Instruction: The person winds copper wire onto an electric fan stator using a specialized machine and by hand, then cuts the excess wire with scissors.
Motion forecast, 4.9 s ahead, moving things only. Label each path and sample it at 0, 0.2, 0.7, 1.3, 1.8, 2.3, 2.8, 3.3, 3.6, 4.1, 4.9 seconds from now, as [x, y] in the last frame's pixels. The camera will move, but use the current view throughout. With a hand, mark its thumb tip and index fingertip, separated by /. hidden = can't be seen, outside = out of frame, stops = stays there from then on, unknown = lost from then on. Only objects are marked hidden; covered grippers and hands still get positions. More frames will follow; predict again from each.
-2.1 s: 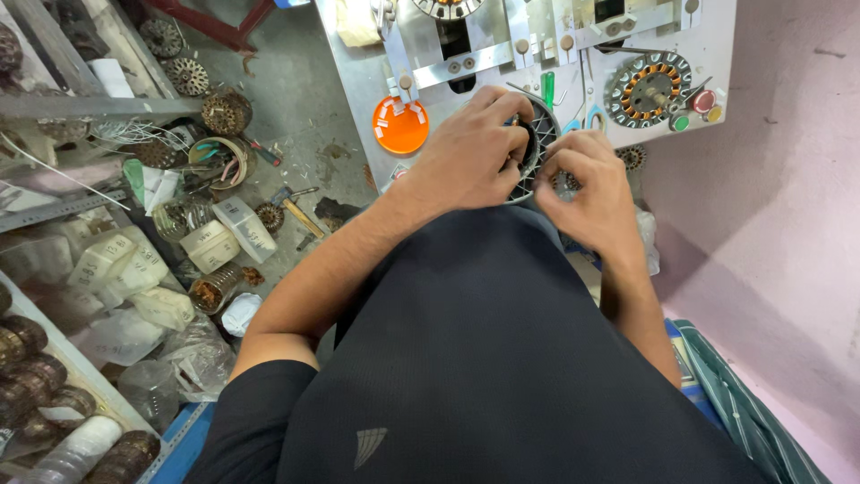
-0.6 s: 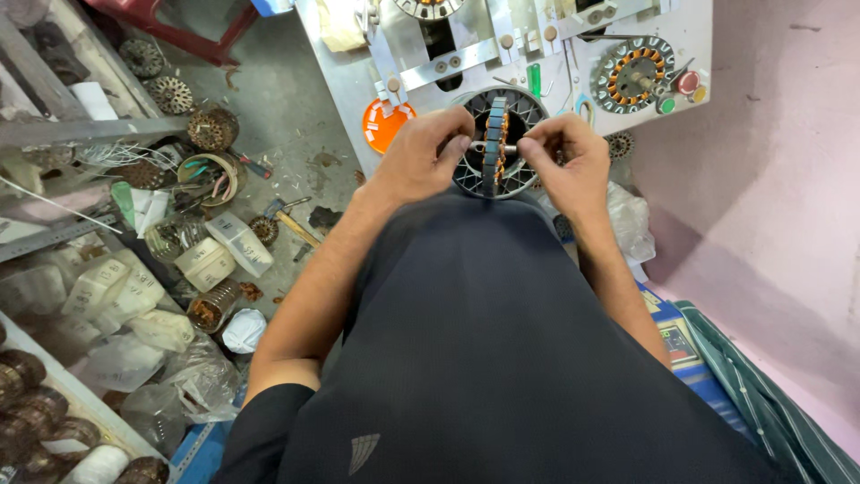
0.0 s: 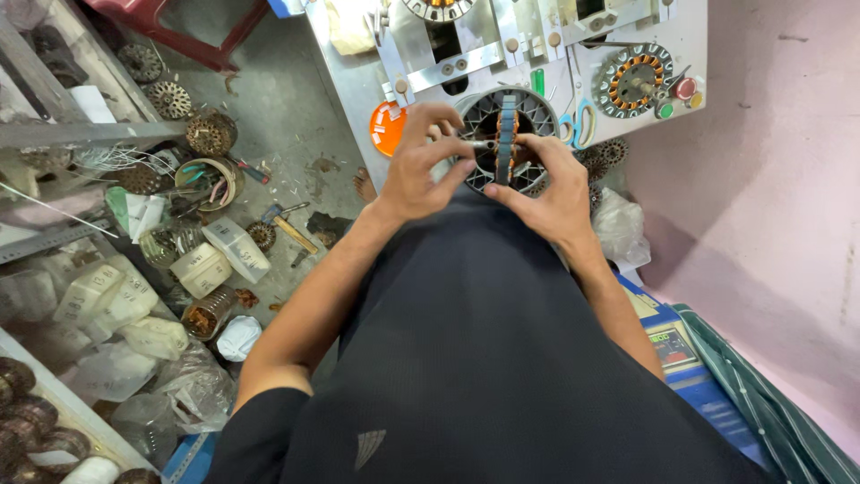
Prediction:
copper-wound fan stator with steel shaft: [507, 140] [505, 147] [505, 146] [508, 151] [520, 155] [569, 133] [559, 121] [547, 129] [547, 126] [537, 135] [529, 144]
left hand: [466, 166]/[464, 158] [414, 182]/[411, 182] [361, 198]/[359, 195] [474, 145]/[476, 145] [475, 144]/[477, 145] [585, 123]/[578, 113] [561, 149]/[557, 136] [542, 151]/[557, 117] [548, 160]/[548, 142] [539, 147]/[533, 139] [536, 150]/[531, 144]
right hand: [485, 189]/[516, 135] [488, 188]/[522, 141] [464, 199]/[453, 195] [537, 149]/[546, 144] [553, 140]/[562, 137] [610, 133]/[608, 127] [623, 116]/[640, 104] [627, 115]/[649, 111] [631, 122]/[645, 113] [625, 133]/[640, 112] [558, 143]/[560, 136]

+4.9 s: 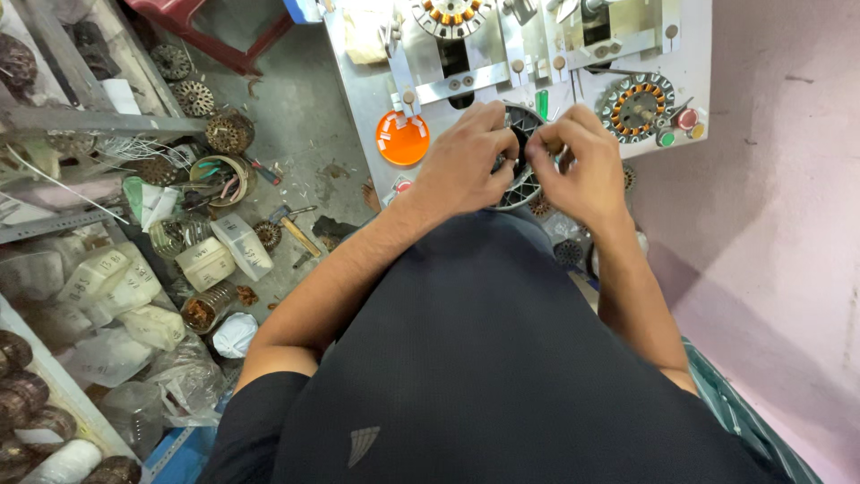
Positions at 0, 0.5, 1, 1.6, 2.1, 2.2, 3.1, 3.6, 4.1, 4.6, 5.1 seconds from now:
copper-wound fan stator with steel shaft: [503, 157] [507, 163] [503, 158] [501, 161] [500, 163] [500, 164] [495, 175] [496, 169] [499, 160] [497, 163] [520, 163]
blue-handled scissors: [575, 91] [575, 91] [575, 91] [575, 91] [575, 91] [575, 91] [575, 91] [575, 91] [575, 91] [576, 127] [585, 181]
left hand: [508, 164]/[504, 158] [508, 169]/[503, 161] [507, 167]/[504, 160] [506, 170]/[503, 162] [505, 175]/[501, 166] [507, 172]/[503, 165] [530, 148]/[531, 140] [504, 144]/[497, 137] [470, 154]/[475, 138] [461, 164]/[458, 159] [461, 138]/[463, 115]
right hand: [531, 159]/[533, 153] [530, 174]/[532, 172] [532, 165]/[536, 163] [530, 164]/[536, 162] [530, 169]/[534, 165] [530, 170]/[536, 168] [530, 188]/[529, 181] [522, 157]/[536, 144] [556, 166]/[564, 166] [565, 154]/[586, 141] [572, 203]/[581, 197]

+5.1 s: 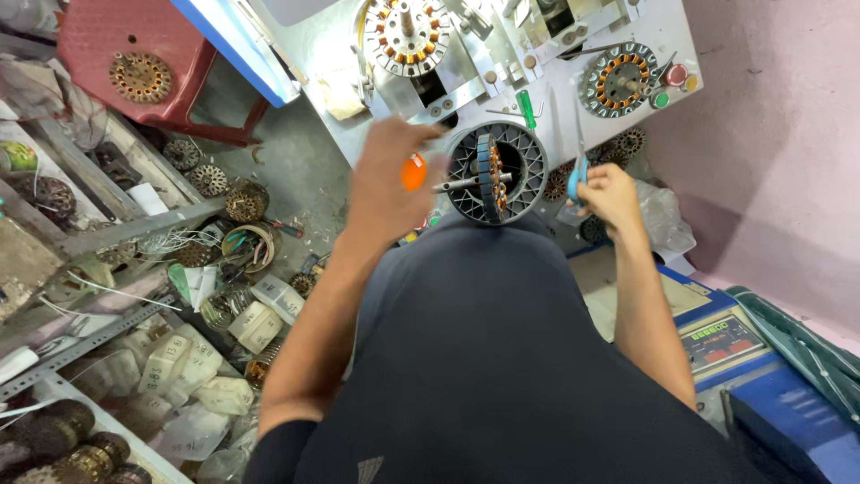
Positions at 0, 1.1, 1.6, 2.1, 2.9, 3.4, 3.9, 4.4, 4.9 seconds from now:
blue-handled scissors: [579, 161] [564, 261] [558, 259] [557, 254] [594, 179] [555, 139] [474, 289] stops
copper-wound stator with white insulation: [407, 36] [407, 36] [407, 36] [407, 36] [407, 36] [435, 50] [440, 47] [435, 39] [432, 30]
left hand: [442, 165]/[438, 143] [523, 167]/[519, 161] [521, 163]/[517, 162] [526, 153]/[522, 152] [481, 91]/[482, 98] [441, 90]/[438, 89] [441, 92]/[439, 87] [440, 78]/[436, 77] [441, 68]/[436, 68]
right hand: [575, 184]/[582, 175] [569, 298]/[564, 296] [562, 295]/[558, 291] [564, 285]/[556, 283] [582, 208]/[598, 203] [544, 104]/[547, 88] [459, 81]/[451, 29] [458, 69]/[453, 20] [453, 61]/[448, 8]

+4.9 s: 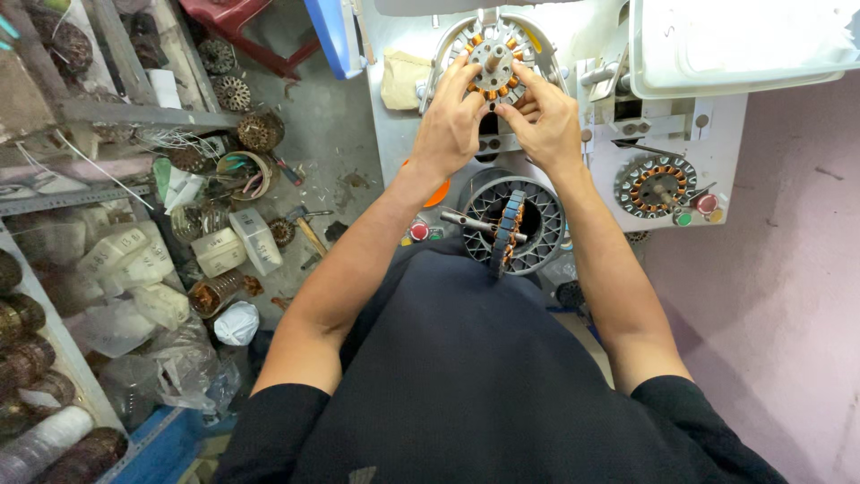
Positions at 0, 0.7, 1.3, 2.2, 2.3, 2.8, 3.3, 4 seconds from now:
left hand: [483, 109]/[478, 106] [482, 212]/[485, 199] [412, 272]/[414, 270] [329, 294]/[329, 287] [319, 294]/[318, 288] [270, 298]/[267, 296] [266, 300]/[260, 298] [298, 315]/[295, 311]
right hand: [496, 108]/[514, 61] [515, 208]/[482, 190] [436, 272]/[429, 265] [353, 294]/[347, 288] [345, 295]/[337, 290] [297, 299]/[290, 297] [298, 307]/[293, 304] [315, 314]/[312, 285]

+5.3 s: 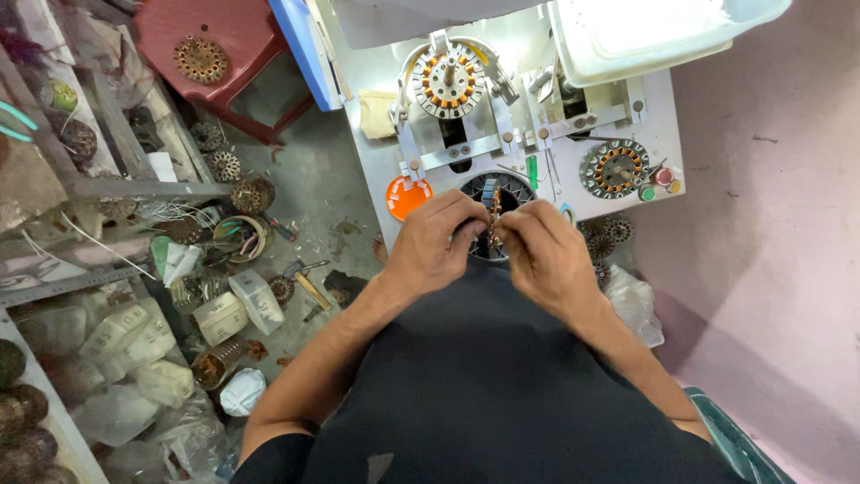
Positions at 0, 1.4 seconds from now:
left hand: [479, 225]/[481, 216] [482, 207]/[476, 183]
right hand: [503, 230]/[503, 220] [541, 150]/[546, 141]

